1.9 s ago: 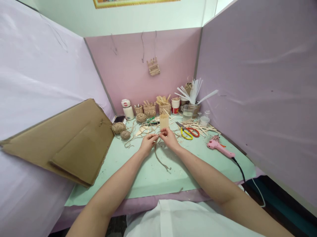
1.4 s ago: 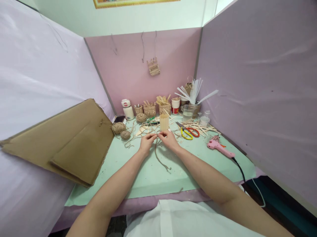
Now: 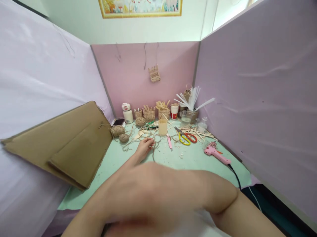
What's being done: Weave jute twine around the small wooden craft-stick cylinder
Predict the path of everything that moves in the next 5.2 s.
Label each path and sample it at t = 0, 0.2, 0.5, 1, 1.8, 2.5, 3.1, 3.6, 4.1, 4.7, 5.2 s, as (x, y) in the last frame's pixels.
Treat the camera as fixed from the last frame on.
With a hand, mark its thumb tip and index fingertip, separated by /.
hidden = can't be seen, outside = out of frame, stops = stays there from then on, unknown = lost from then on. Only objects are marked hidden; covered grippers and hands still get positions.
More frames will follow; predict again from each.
small wooden stick piece: hidden hidden (152, 140) (152, 140) (154, 140) (154, 141) (153, 140) (153, 144) (153, 141) (155, 142) (157, 143)
left hand: (154, 139)/(153, 141) (153, 138)/(152, 140) (153, 138)/(152, 139) (153, 138)/(151, 137) (153, 140)/(152, 140) (154, 139)/(151, 133) (155, 139)/(151, 134) (153, 139)/(151, 137) (155, 140)/(151, 136) (156, 141)/(154, 136) (159, 144)/(157, 138)

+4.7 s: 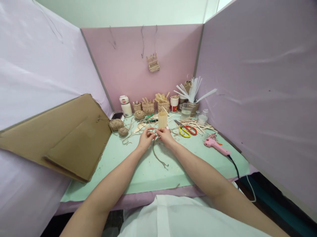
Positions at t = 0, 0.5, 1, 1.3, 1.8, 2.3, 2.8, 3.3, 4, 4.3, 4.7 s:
thin jute twine strand: (155, 133) (159, 134) (159, 132) (157, 130) (155, 129) (157, 127) (154, 132) (155, 135) (153, 135) stops
small wooden stick piece: (155, 135) (157, 136) (157, 136) (156, 136) (151, 134) (149, 133) (154, 136) (155, 137) (153, 137) stops
left hand: (156, 134)/(154, 129) (159, 137)/(157, 131) (159, 136)/(156, 134) (158, 135)/(157, 135) (152, 131)/(152, 130) (148, 128)/(148, 128) (154, 133)/(154, 132) (154, 134)/(154, 135) (150, 135)/(148, 137) stops
right hand: (155, 130)/(156, 133) (160, 128)/(162, 130) (161, 124)/(163, 126) (160, 123)/(160, 125) (156, 129)/(154, 128) (170, 125)/(168, 122) (155, 130)/(152, 129) (155, 133)/(160, 135) (158, 128)/(164, 132) stops

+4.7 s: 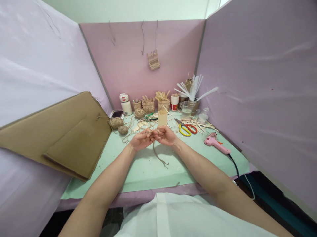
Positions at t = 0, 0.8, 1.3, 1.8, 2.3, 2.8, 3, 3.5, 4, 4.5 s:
left hand: (149, 133)/(148, 136) (151, 128)/(150, 130) (154, 130)/(154, 133) (154, 130)/(154, 130) (156, 133)/(157, 133) (156, 132)/(156, 134) (156, 132)/(156, 134) (156, 131)/(156, 134) (155, 131)/(155, 134) (153, 131)/(153, 132)
right hand: (158, 127)/(165, 132) (155, 129)/(155, 124) (154, 132)/(153, 131) (156, 127)/(156, 130) (157, 128)/(157, 129) (156, 129)/(156, 130) (156, 129)/(156, 130) stops

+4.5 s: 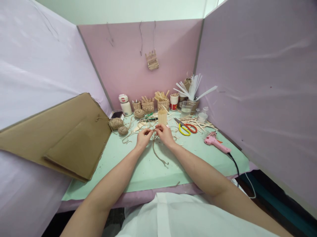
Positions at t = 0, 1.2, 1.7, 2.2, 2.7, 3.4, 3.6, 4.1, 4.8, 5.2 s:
thin jute twine strand: (154, 131) (155, 132) (154, 131) (155, 131) (154, 131) (160, 132) (161, 131) (157, 130) (156, 133) (159, 132)
left hand: (153, 131)/(153, 132) (154, 131)/(154, 131) (154, 131)/(153, 130) (154, 130)/(153, 130) (155, 132)/(154, 130) (160, 136)/(159, 137) (162, 136)/(160, 137) (157, 134)/(159, 132) (157, 135)/(157, 137) (156, 135)/(156, 138)
right hand: (156, 129)/(155, 128) (156, 129)/(156, 127) (155, 129)/(154, 130) (155, 127)/(155, 130) (154, 128)/(155, 130) (162, 124)/(164, 126) (163, 123)/(165, 125) (160, 122)/(156, 124) (155, 130)/(154, 129) (160, 125)/(162, 122)

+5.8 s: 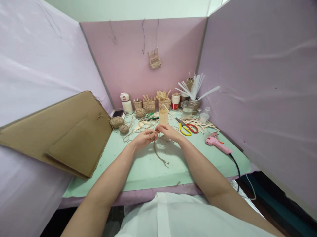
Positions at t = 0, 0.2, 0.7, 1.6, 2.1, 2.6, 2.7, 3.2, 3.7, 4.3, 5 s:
right hand: (157, 127)/(157, 131) (156, 130)/(158, 137) (157, 127)/(164, 131) (155, 130)/(155, 129) (158, 128)/(158, 129) (159, 128)/(160, 128) (159, 128)/(159, 128) (160, 128)/(159, 126) (156, 127)/(157, 131) (158, 128)/(157, 129) (158, 127)/(158, 126)

